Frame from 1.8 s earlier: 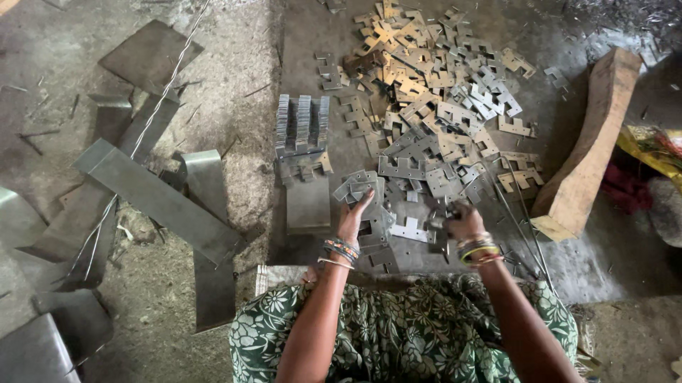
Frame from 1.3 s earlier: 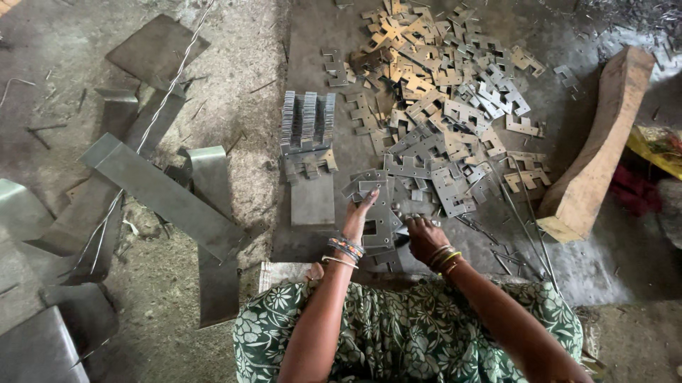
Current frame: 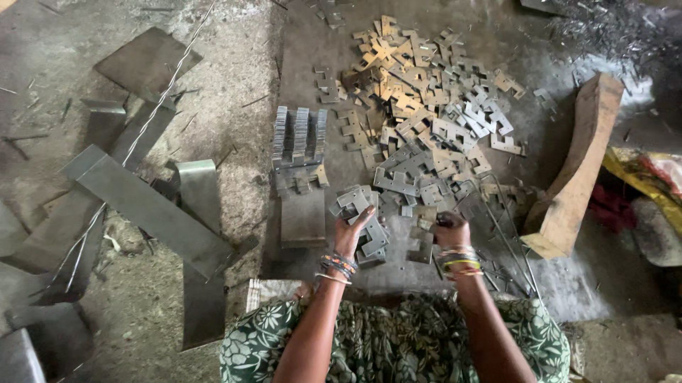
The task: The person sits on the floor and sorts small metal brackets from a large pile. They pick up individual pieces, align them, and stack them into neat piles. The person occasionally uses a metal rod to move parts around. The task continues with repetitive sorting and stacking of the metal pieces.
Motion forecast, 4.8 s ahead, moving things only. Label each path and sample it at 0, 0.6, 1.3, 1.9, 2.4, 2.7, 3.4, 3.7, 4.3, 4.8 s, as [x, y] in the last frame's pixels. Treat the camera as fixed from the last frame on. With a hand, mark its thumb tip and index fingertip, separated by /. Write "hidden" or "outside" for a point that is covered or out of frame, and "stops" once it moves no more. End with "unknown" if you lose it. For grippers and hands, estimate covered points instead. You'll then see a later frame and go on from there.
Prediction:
bundle of E-shaped metal plates: [362, 220] [359, 222] [359, 223] [359, 225] [354, 221] [342, 214] [345, 215] [345, 216] [357, 220] [354, 220]
left hand: [371, 210]/[366, 202] [355, 210]/[361, 199] [358, 216]/[354, 209] [347, 209]/[355, 200] [353, 212]/[358, 202] [322, 200]/[327, 191] [328, 202]/[328, 194] [331, 201]/[330, 193] [359, 213]/[357, 204] [357, 208]/[352, 195]
right hand: [419, 217]/[426, 211] [434, 205]/[438, 202] [393, 192]/[390, 169] [402, 195]/[399, 175] [407, 214]/[405, 185] [373, 257]/[375, 255] [370, 264]/[363, 250] [374, 255]/[368, 246] [392, 222]/[372, 214] [413, 173]/[405, 162]

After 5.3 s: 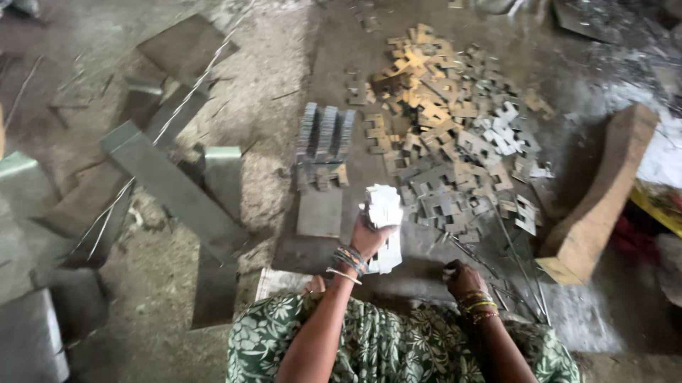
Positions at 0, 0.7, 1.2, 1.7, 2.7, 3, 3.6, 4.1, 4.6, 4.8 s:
bundle of E-shaped metal plates: [383, 223] [419, 270] [409, 263] [405, 255] [409, 257] [396, 255] [396, 252] [397, 251] [399, 251] [383, 233]
left hand: [398, 223]/[391, 204] [391, 274]/[401, 255] [391, 271]/[391, 246] [383, 216]/[388, 210] [395, 229]/[388, 214] [387, 222]/[374, 200] [331, 190]/[328, 169] [328, 181]/[326, 169] [320, 160]/[287, 134] [315, 162]/[293, 135]
right hand: [438, 277]/[440, 257] [414, 278]/[432, 238] [410, 276]/[416, 247] [408, 264]/[428, 235] [402, 268]/[412, 237] [405, 270]/[408, 239] [398, 271]/[412, 242] [398, 271]/[412, 236] [400, 263]/[411, 246] [381, 249]/[399, 230]

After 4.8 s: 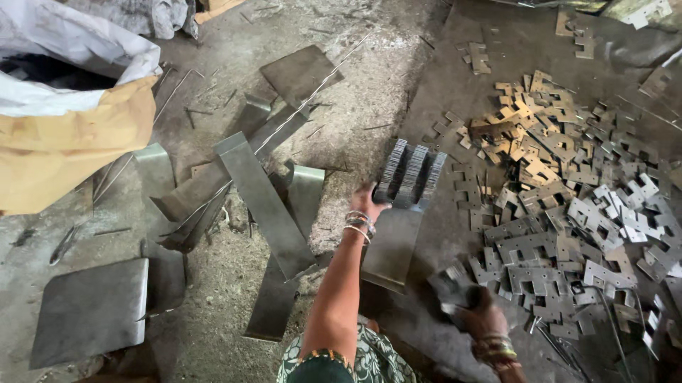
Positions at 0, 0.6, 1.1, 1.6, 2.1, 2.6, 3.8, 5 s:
bundle of E-shaped metal plates: [456, 289] [394, 203] [400, 197] [404, 198] [405, 204] stops
left hand: [397, 198]/[381, 168] [358, 165]/[360, 162] [379, 161]/[383, 159] [383, 154]/[390, 158] [397, 163]/[383, 156] [470, 205]/[474, 193] [475, 269]/[472, 272] [479, 261]/[474, 265]
right hand: [449, 305]/[474, 289] [386, 222]/[399, 188] [395, 206]/[432, 171] [403, 185]/[443, 167] [425, 195]/[465, 176] [568, 329]/[575, 303] [529, 320]/[530, 289] [531, 313]/[526, 295]

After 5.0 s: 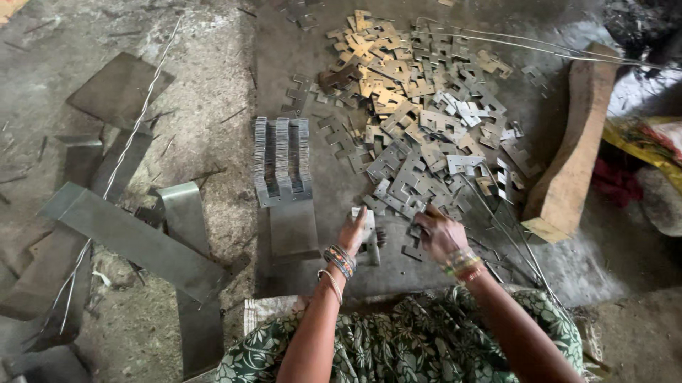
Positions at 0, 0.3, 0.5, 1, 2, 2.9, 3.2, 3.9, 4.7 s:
bundle of E-shaped metal plates: [367, 232] [369, 232] [364, 226] [361, 226] [354, 224] [364, 223] [364, 227] [367, 227] [365, 222]
left hand: [367, 201]/[369, 205] [363, 206]/[362, 220] [351, 201]/[358, 199] [335, 205]/[339, 202] [345, 199]/[336, 213] [346, 200]/[351, 191] [347, 197]/[370, 203] [358, 197]/[367, 194] [341, 212]/[367, 195]
right hand: [420, 222]/[411, 210] [407, 202]/[419, 180] [403, 179]/[418, 177] [386, 191]/[388, 177] [385, 200]/[361, 182] [402, 210]/[392, 187] [406, 199]/[394, 188] [429, 224]/[433, 201] [426, 194]/[433, 177]

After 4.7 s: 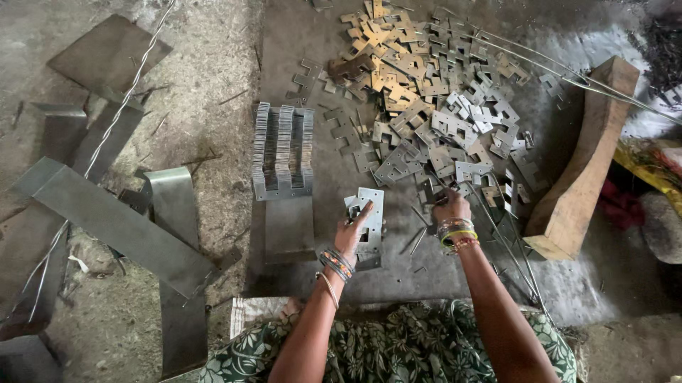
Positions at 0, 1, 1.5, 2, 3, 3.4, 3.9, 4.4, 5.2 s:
bundle of E-shaped metal plates: [367, 226] [367, 225] [370, 228] [370, 217] [342, 207] [346, 207] [356, 215] [370, 224] [363, 223]
left hand: [343, 213]/[372, 197] [365, 209]/[368, 209] [363, 204]/[363, 199] [372, 211]/[372, 205] [336, 194]/[339, 189] [339, 194]/[343, 187] [351, 196]/[355, 190] [353, 195]/[380, 204] [351, 194]/[368, 199]
right hand: [432, 200]/[440, 182] [440, 215]/[458, 200] [442, 216]/[441, 201] [415, 186]/[430, 181] [355, 197]/[364, 190] [434, 228]/[434, 218] [440, 248]/[446, 239] [462, 216]/[469, 206] [468, 210]/[471, 216]

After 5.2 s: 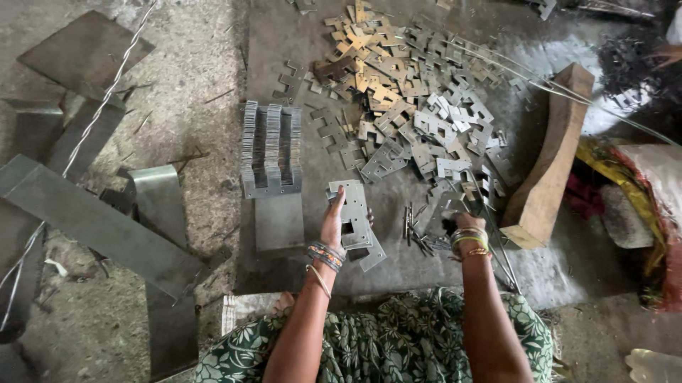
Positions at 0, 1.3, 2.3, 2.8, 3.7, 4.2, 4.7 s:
bundle of E-shaped metal plates: [353, 218] [354, 219] [352, 218] [354, 217] [346, 217] [351, 218] [339, 212]
left hand: [341, 189]/[357, 195] [360, 201]/[360, 201] [350, 200]/[351, 198] [346, 202]/[346, 195] [349, 200]/[347, 193] [336, 194]/[348, 185] [336, 188]/[337, 183]
right hand: [450, 204]/[453, 210] [469, 236]/[470, 234] [381, 164]/[364, 140] [391, 167]/[384, 152] [397, 203]/[386, 187] [370, 200]/[379, 194] [377, 193]/[383, 181]

